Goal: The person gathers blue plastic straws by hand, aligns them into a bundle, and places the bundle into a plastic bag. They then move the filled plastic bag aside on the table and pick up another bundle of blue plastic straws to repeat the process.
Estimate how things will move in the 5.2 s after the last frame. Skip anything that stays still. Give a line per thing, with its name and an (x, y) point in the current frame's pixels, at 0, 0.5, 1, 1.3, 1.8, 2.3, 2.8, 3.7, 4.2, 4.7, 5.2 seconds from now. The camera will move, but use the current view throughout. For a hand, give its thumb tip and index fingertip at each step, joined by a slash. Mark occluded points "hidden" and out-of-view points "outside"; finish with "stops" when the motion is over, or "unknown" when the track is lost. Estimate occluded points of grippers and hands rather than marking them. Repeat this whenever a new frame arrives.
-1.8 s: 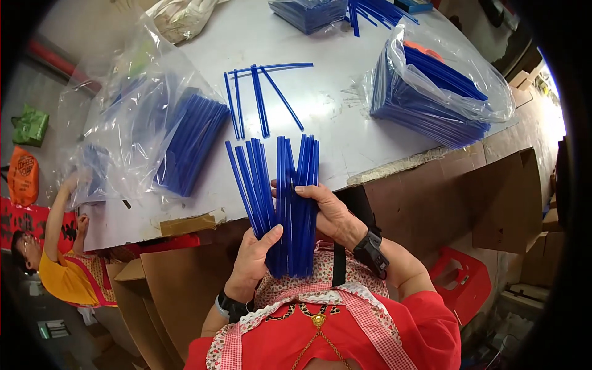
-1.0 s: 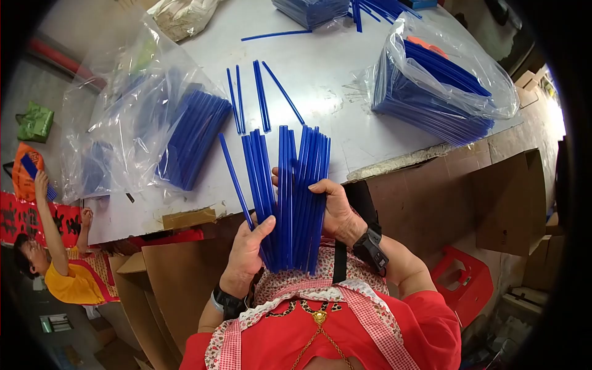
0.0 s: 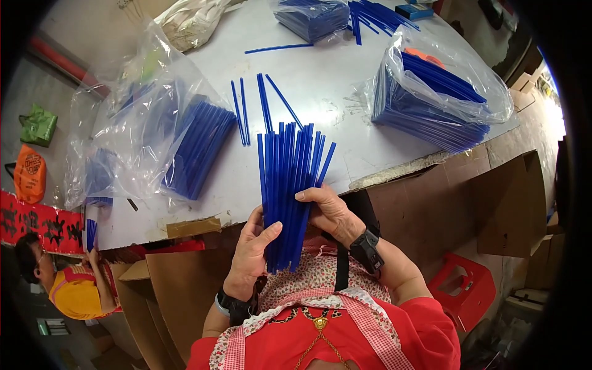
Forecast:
bundle of blue plastic straws: (289, 194) (290, 195) (288, 200) (279, 184) (283, 193) (282, 194) (271, 202) (274, 197) (275, 201) stops
left hand: (281, 224)/(275, 202) (269, 221)/(264, 200) (294, 235)/(291, 216) (299, 230)/(284, 209) (277, 219)/(274, 205) (268, 218)/(268, 204) (289, 244)/(288, 220) (295, 245)/(291, 230) (284, 243)/(287, 230) unknown
right hand: (297, 196)/(285, 179) (306, 195)/(287, 184) (297, 193)/(282, 180) (277, 187)/(282, 163) (282, 189)/(269, 172) (294, 188)/(279, 176) (297, 187)/(300, 147) (275, 195)/(271, 174) (292, 195)/(277, 175) (299, 195)/(279, 167) (301, 195)/(280, 167)

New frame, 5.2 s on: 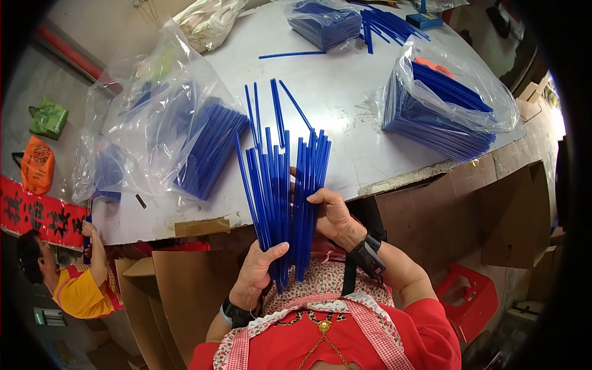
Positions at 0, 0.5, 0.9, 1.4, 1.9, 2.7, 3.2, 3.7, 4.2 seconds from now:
bundle of blue plastic straws: (285, 208) (283, 207) (284, 207) (288, 204) (303, 175) (296, 168) (298, 175) (328, 183) (334, 183)
left hand: (287, 243)/(292, 231) (289, 247)/(291, 234) (289, 247)/(290, 235) (292, 242)/(292, 231) (277, 231)/(280, 216) (283, 207)/(280, 194) (287, 214)/(282, 198) (275, 160)/(271, 151) (254, 121)/(252, 125)
right hand: (311, 198)/(291, 171) (298, 200)/(286, 179) (290, 200)/(287, 183) (291, 195)/(291, 177) (339, 143)/(341, 127) (322, 167)/(322, 151) (317, 170)/(317, 155) (325, 168)/(326, 152) (332, 169)/(332, 152)

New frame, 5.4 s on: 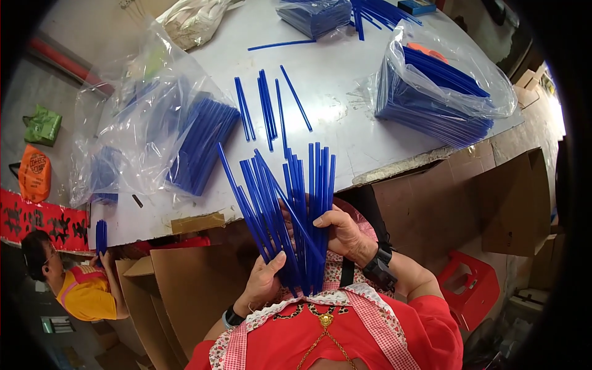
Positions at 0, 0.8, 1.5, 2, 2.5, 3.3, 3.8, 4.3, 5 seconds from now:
bundle of blue plastic straws: (291, 222) (298, 227) (297, 229) (296, 229) (300, 227) (295, 228) (293, 230) (298, 205) (309, 206)
left hand: (282, 251)/(290, 237) (306, 252)/(305, 240) (293, 263)/(298, 249) (291, 265)/(295, 249) (294, 251)/(297, 244) (300, 254)/(299, 242) (296, 257)/(291, 246) (291, 221)/(287, 211) (315, 238)/(311, 223)
right hand: (316, 223)/(293, 196) (308, 221)/(295, 206) (324, 229)/(296, 202) (326, 229)/(299, 202) (315, 213)/(297, 200) (298, 222)/(297, 202) (294, 224)/(295, 202) (307, 210)/(308, 190) (307, 202)/(306, 187)

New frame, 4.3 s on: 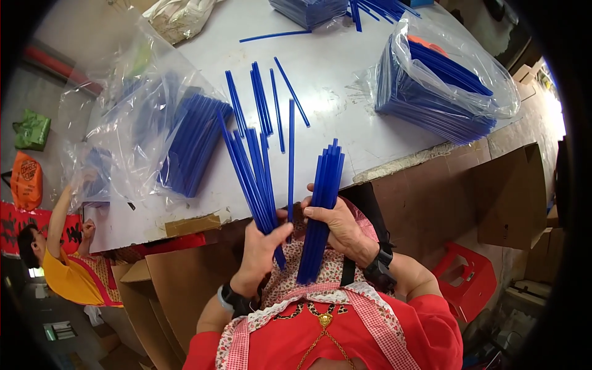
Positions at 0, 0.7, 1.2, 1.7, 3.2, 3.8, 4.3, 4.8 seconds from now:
bundle of blue plastic straws: (296, 205) (307, 206) (286, 215) (287, 217) (298, 194) (289, 209) (290, 210) (290, 215)
left hand: (289, 223)/(284, 212) (314, 240)/(310, 224) (291, 241)/(298, 226) (287, 242)/(295, 231) (313, 252)/(308, 234) (296, 256)/(301, 238) (298, 253)/(301, 241) (302, 257)/(300, 242)
right hand: (305, 211)/(306, 189) (305, 203)/(303, 187) (305, 209)/(293, 187) (304, 209)/(293, 190) (288, 225)/(280, 204) (301, 208)/(288, 196) (304, 209)/(289, 196) (295, 219)/(286, 202)

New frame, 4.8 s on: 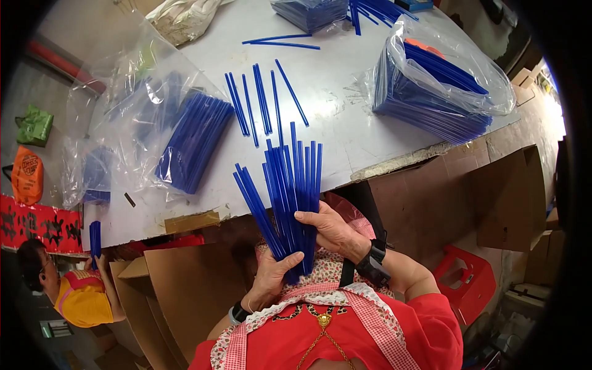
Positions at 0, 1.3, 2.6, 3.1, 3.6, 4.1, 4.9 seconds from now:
bundle of blue plastic straws: (290, 211) (262, 197) (294, 187) (289, 205) (285, 204) (284, 206) (487, 67)
left hand: (301, 253)/(299, 239) (289, 242)/(283, 232) (300, 241)/(278, 214) (286, 238)/(277, 218) (289, 239)/(273, 217) (286, 239)/(271, 219) (278, 224)/(279, 206)
right hand: (295, 214)/(286, 198) (284, 174)/(277, 161) (281, 211)/(277, 187) (295, 213)/(273, 187) (298, 209)/(280, 186) (300, 210)/(283, 185) (480, 68)/(474, 46)

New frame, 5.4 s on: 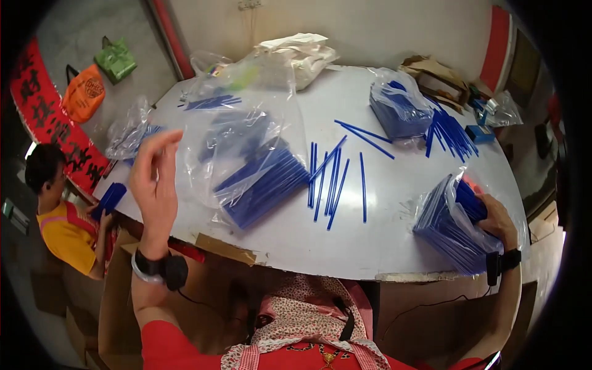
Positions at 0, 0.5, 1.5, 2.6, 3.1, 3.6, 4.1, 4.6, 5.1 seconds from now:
bundle of blue plastic straws: hidden hidden (190, 71) (322, 292) (319, 294) (322, 290) (336, 232) (337, 283) (328, 291)
left hand: (176, 149)/(180, 136) (234, 145)/(237, 142) (192, 128)/(185, 112) (318, 313)/(320, 298) (319, 316)/(320, 301) (324, 311)/(323, 295) (326, 200)/(323, 189) (330, 299)/(333, 288) (315, 309)/(319, 298)
right hand: (481, 224)/(478, 196) (495, 217)/(499, 192) (440, 279)/(446, 259) (345, 279)/(328, 273) (328, 290)/(323, 275) (329, 284)/(328, 270) (352, 274)/(348, 264) (373, 269)/(355, 259) (370, 274)/(344, 265)

